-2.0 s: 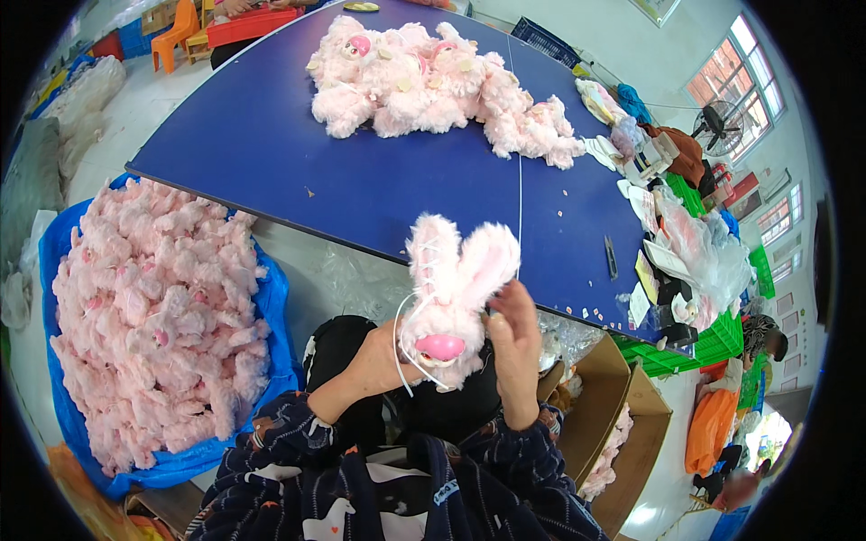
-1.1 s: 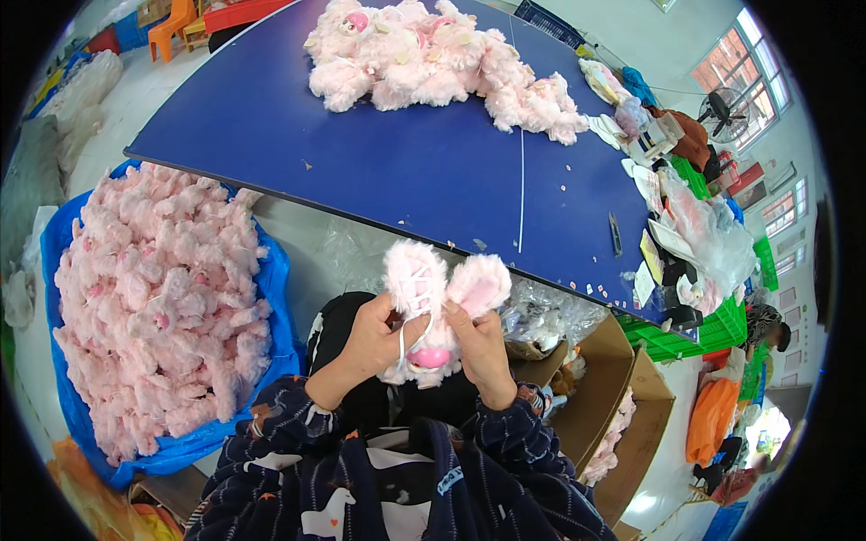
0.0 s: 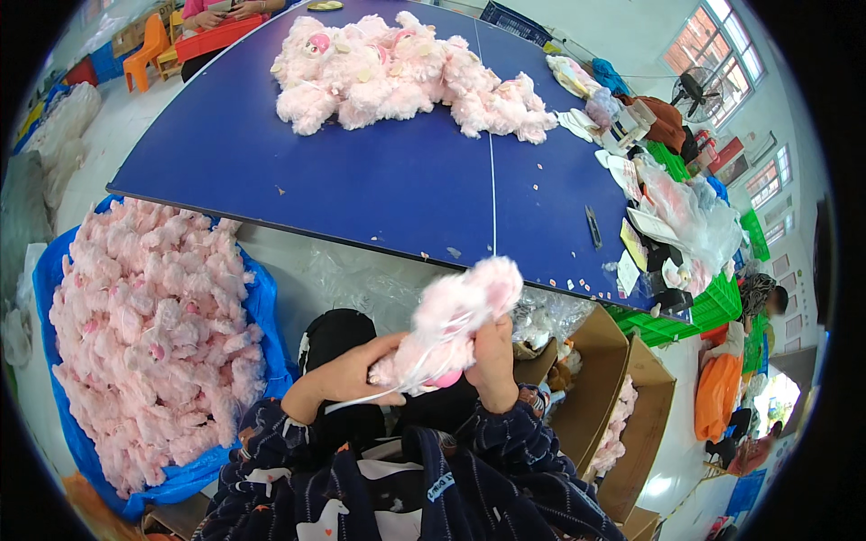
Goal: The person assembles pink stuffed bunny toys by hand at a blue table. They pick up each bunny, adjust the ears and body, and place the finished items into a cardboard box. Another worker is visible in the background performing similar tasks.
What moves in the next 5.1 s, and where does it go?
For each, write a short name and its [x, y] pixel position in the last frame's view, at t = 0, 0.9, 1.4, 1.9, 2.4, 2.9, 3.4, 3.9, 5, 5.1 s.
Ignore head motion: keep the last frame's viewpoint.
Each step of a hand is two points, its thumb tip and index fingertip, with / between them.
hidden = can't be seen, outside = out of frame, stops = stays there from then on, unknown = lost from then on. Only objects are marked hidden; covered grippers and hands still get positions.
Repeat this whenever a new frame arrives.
pink plush bunny: [440, 338] [426, 338] [428, 338] [425, 345] [401, 275] [402, 266] [387, 255] [385, 258] [225, 269] [188, 260]
left hand: [402, 395]/[415, 340] [414, 394]/[418, 355] [412, 395]/[418, 362] [408, 392]/[418, 363] [400, 338]/[404, 307] [401, 325]/[405, 293] [392, 308]/[394, 282] [396, 310]/[398, 287] [253, 324]/[256, 303] [220, 322]/[223, 300]
right hand: [474, 302]/[459, 289] [446, 307]/[439, 289] [476, 294]/[457, 282] [437, 315]/[435, 294] [432, 323]/[434, 313] [448, 303]/[429, 299] [418, 338]/[422, 319] [433, 316]/[431, 327] [361, 364]/[361, 360] [363, 365]/[362, 361]

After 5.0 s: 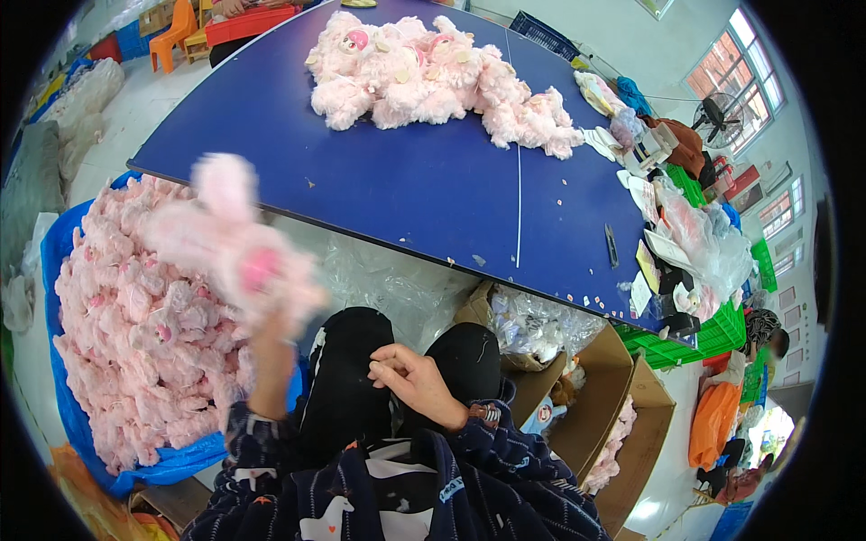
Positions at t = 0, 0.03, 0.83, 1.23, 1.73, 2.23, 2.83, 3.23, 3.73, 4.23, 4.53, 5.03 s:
pink plush bunny: [246, 257] [209, 244] hidden hidden hidden hidden hidden hidden hidden hidden hidden hidden
pile of pink plush bunnies: [430, 78] [430, 78] [430, 78] [430, 78] [430, 78] [413, 100] [442, 134] [461, 142] [483, 125] [483, 125] [471, 128] [450, 128]
left hand: [270, 315]/[274, 293] [236, 309]/[241, 287] [194, 304]/[194, 293] [204, 194]/[213, 191] [305, 29]/[301, 30] [346, 33]/[343, 31] [401, 63]/[397, 58] [415, 80]/[409, 71] [339, 90]/[330, 66] [362, 168]/[356, 107] [372, 92]/[375, 74] [376, 116]/[374, 95]
right hand: [377, 363]/[377, 359] [378, 365]/[377, 360] [421, 353]/[418, 348] [501, 269]/[498, 272] [563, 109]/[563, 107] [500, 81]/[513, 74] [519, 137]/[517, 122] [534, 151]/[530, 137] [557, 149]/[561, 140] [596, 171]/[601, 172] [585, 161]/[581, 161] [520, 75]/[521, 67]

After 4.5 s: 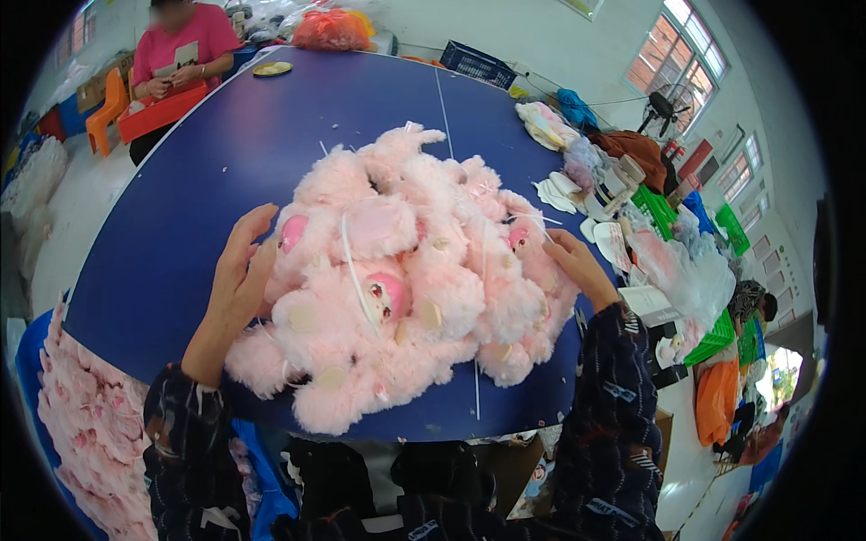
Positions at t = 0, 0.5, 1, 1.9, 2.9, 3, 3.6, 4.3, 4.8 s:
pile of pink plush bunnies: [399, 277] [377, 268] [348, 272] [399, 280] stops
pink plush bunny: [399, 156] [399, 156] [393, 152] [597, 325] [491, 415] [473, 420] [413, 479] [417, 506] [415, 502]
left hand: [268, 248]/[269, 213] [285, 266]/[278, 233] [293, 284]/[286, 236] [179, 243]/[191, 220] [355, 435]/[326, 408] [402, 488]/[392, 460] [405, 522]/[396, 467] [405, 536]/[402, 489] [422, 506]/[419, 488]
right hand: [547, 245]/[541, 239] [457, 150]/[457, 135] [386, 185]/[374, 154] [651, 396]/[638, 358] [518, 462]/[505, 438] [507, 462]/[486, 445] [422, 514]/[425, 504] [448, 463]/[425, 462] [455, 464]/[432, 470]

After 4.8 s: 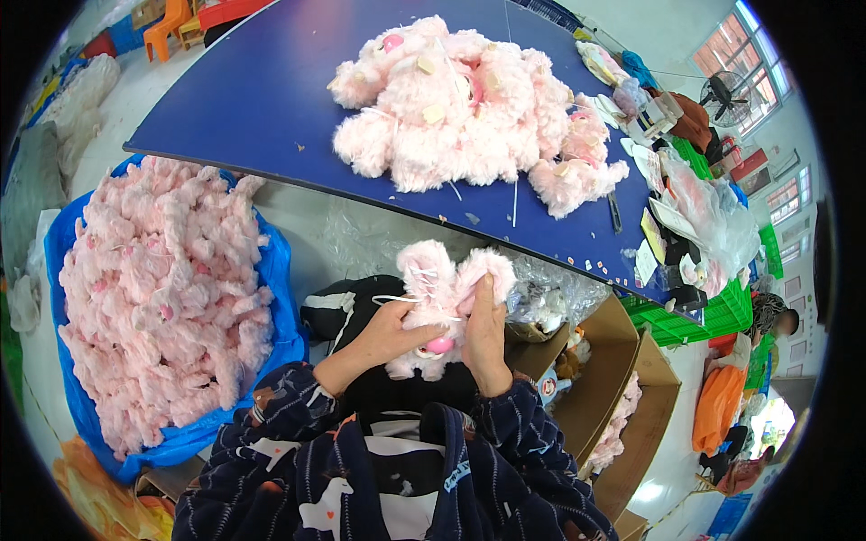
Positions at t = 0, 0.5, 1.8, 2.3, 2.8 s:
small dark thread snips: [614, 211] [614, 211] [627, 252] [480, 317] [458, 309]
left hand: [441, 331]/[441, 316] [444, 327]/[437, 315] [431, 301]/[439, 300] [436, 287]/[444, 287] [436, 292]/[445, 291]
right hand: [484, 279]/[459, 288] [448, 313]/[441, 296] [632, 245]/[622, 236] [482, 320]/[483, 297] [456, 320]/[468, 295]

